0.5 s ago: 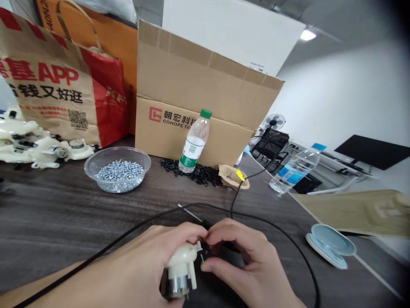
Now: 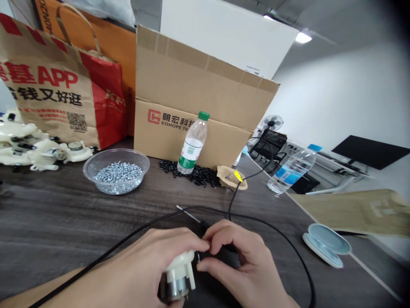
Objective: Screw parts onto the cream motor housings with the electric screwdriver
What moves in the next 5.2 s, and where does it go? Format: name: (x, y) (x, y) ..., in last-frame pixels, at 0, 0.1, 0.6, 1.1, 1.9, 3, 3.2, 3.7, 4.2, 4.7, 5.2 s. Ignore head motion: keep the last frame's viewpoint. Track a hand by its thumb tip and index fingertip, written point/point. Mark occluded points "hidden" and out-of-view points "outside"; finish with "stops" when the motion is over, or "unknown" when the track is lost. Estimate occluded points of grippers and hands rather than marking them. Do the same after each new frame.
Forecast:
cream motor housing: (179, 274) (179, 273) (180, 271) (177, 263) (175, 262) (177, 275) (178, 276) (176, 273) (176, 273) (174, 269) (169, 240)
black-handled screwdriver: (201, 223) (201, 223) (201, 223) (201, 223) (201, 223) (201, 223) (201, 223) (201, 223) (201, 223) (201, 223) (211, 230)
small silver screw: (199, 258) (198, 257) (199, 258) (200, 256) (198, 262) hidden hidden (196, 265) (197, 264) (197, 265) (191, 229)
small black plastic part: (198, 255) (197, 255) (202, 251) (202, 251) (199, 258) (199, 255) (199, 255) (195, 260) (195, 261) (195, 263) (189, 226)
left hand: (167, 297)/(207, 249) (169, 294)/(207, 249) (169, 297)/(202, 250) (170, 289)/(190, 253) (169, 297)/(187, 257) outside/(201, 255) outside/(200, 257) (168, 307)/(202, 265) (177, 307)/(200, 263) (170, 305)/(197, 262) (176, 268)/(191, 228)
right hand: (195, 257)/(212, 258) (196, 258)/(213, 257) (195, 262)/(204, 252) (198, 259)/(200, 250) (194, 265)/(196, 261) (193, 263)/(203, 265) (193, 263)/(204, 267) (192, 264)/(205, 260) (191, 265)/(206, 259) (196, 266)/(209, 256) (225, 244)/(221, 242)

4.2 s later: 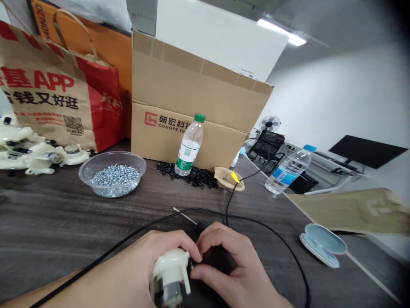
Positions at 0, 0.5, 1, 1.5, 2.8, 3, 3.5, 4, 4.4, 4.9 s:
cream motor housing: (171, 275) (169, 272) (164, 242) (170, 275) (169, 265) (163, 236) (156, 223) stops
black-handled screwdriver: (198, 225) (198, 225) (208, 231) (231, 244) (224, 237) (223, 227) (224, 234) stops
small silver screw: (192, 266) (192, 267) (187, 230) (203, 283) (195, 260) (184, 223) (177, 208) stops
small black plastic part: (190, 263) (190, 265) (184, 228) (201, 275) (192, 258) (182, 222) (174, 208) stops
left hand: outside/(196, 265) outside/(193, 264) (171, 271)/(187, 230) (201, 285)/(195, 264) (176, 306)/(194, 257) (175, 264)/(185, 225) (178, 239)/(175, 204) (179, 238)/(174, 205) stops
right hand: (186, 267)/(201, 261) (192, 268)/(204, 258) (222, 246)/(218, 243) (212, 248)/(207, 248) (211, 244)/(208, 249) (229, 230)/(219, 224) (234, 240)/(232, 231) (229, 241)/(228, 229) stops

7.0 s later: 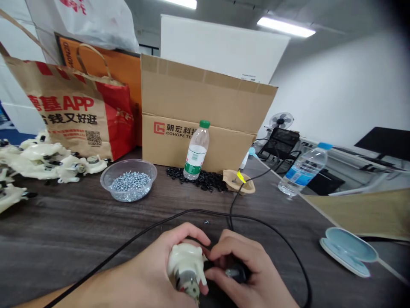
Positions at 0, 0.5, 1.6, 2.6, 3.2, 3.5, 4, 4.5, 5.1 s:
cream motor housing: (187, 269) (185, 271) (184, 267) (179, 243) (184, 265) (185, 263) (188, 264) (188, 269) (184, 260)
black-handled screwdriver: (235, 272) (237, 292) (239, 240) (255, 241) (250, 273) (248, 270) (242, 266) (232, 258) (237, 273)
small silver screw: (206, 222) (206, 222) (206, 222) hidden (209, 257) (206, 258) (205, 255) hidden hidden
small black plastic part: (208, 265) (205, 272) (208, 265) (199, 238) (207, 251) (206, 251) (206, 248) (205, 258) hidden
left hand: outside/(205, 247) outside/(206, 247) outside/(206, 242) (193, 288)/(198, 224) outside/(205, 238) (202, 300)/(205, 237) (205, 301)/(211, 243) (198, 299)/(207, 231) (197, 296)/(204, 232)
right hand: (210, 265)/(210, 267) (219, 272)/(201, 275) (221, 233)/(212, 232) (220, 229)/(227, 243) (216, 262)/(211, 274) (212, 264)/(206, 274) (207, 262)/(209, 256) (205, 255)/(202, 256) (216, 261)/(211, 264)

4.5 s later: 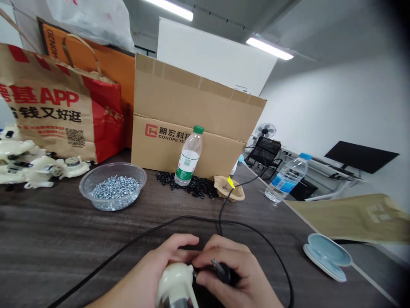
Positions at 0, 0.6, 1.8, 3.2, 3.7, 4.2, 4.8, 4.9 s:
cream motor housing: (176, 287) (173, 278) (170, 264) (172, 274) (175, 282) (170, 274) (173, 280) (173, 282)
black-handled screwdriver: (224, 272) (229, 289) (215, 281) (218, 303) hidden hidden (242, 285) (240, 282)
small black plastic part: (195, 274) hidden hidden (194, 270) (195, 269) (192, 252) (195, 262) (196, 264)
left hand: outside/(198, 242) outside/(195, 244) outside/(189, 235) outside/(194, 243) outside/(199, 251) outside/(188, 235) outside/(194, 247) outside/(195, 250)
right hand: (195, 271)/(193, 272) (207, 277)/(202, 281) (206, 267)/(195, 264) (218, 275)/(194, 273) unknown

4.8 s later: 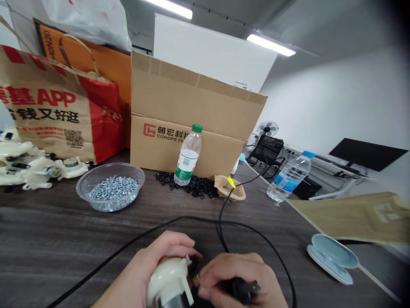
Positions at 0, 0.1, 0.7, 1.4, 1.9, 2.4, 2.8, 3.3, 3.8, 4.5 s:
cream motor housing: (170, 283) (170, 285) (173, 283) (176, 283) (176, 285) (172, 299) (171, 299) (172, 298) (172, 300) (171, 302)
black-handled screwdriver: (241, 289) (239, 287) (235, 286) (225, 279) (218, 274) (221, 291) (220, 290) (218, 282) (220, 290) (221, 299)
small silver screw: (198, 277) (197, 276) hidden hidden (194, 281) (199, 302) hidden hidden hidden hidden
small black plastic part: (193, 264) (195, 266) (195, 267) (196, 266) (196, 272) (196, 301) (195, 299) (196, 295) (197, 298) (198, 302)
left hand: outside/(193, 249) outside/(194, 252) outside/(194, 252) outside/(198, 252) outside/(200, 248) outside/(202, 246) outside/(199, 244) outside/(201, 246) outside/(203, 248) outside/(204, 250)
right hand: (200, 285)/(200, 290) (199, 285)/(199, 294) (195, 288)/(196, 298) unknown

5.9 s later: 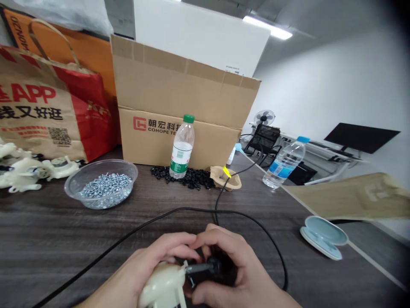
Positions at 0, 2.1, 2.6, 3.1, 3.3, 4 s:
cream motor housing: (164, 287) (146, 233) (145, 232) (152, 230) stops
black-handled screwdriver: (215, 266) hidden hidden (207, 236) (206, 228) (207, 233)
left hand: outside/(194, 242) (157, 236)/(160, 193) (158, 234)/(162, 198) (160, 243)/(167, 198) (156, 243)/(166, 197) (162, 242)/(167, 199)

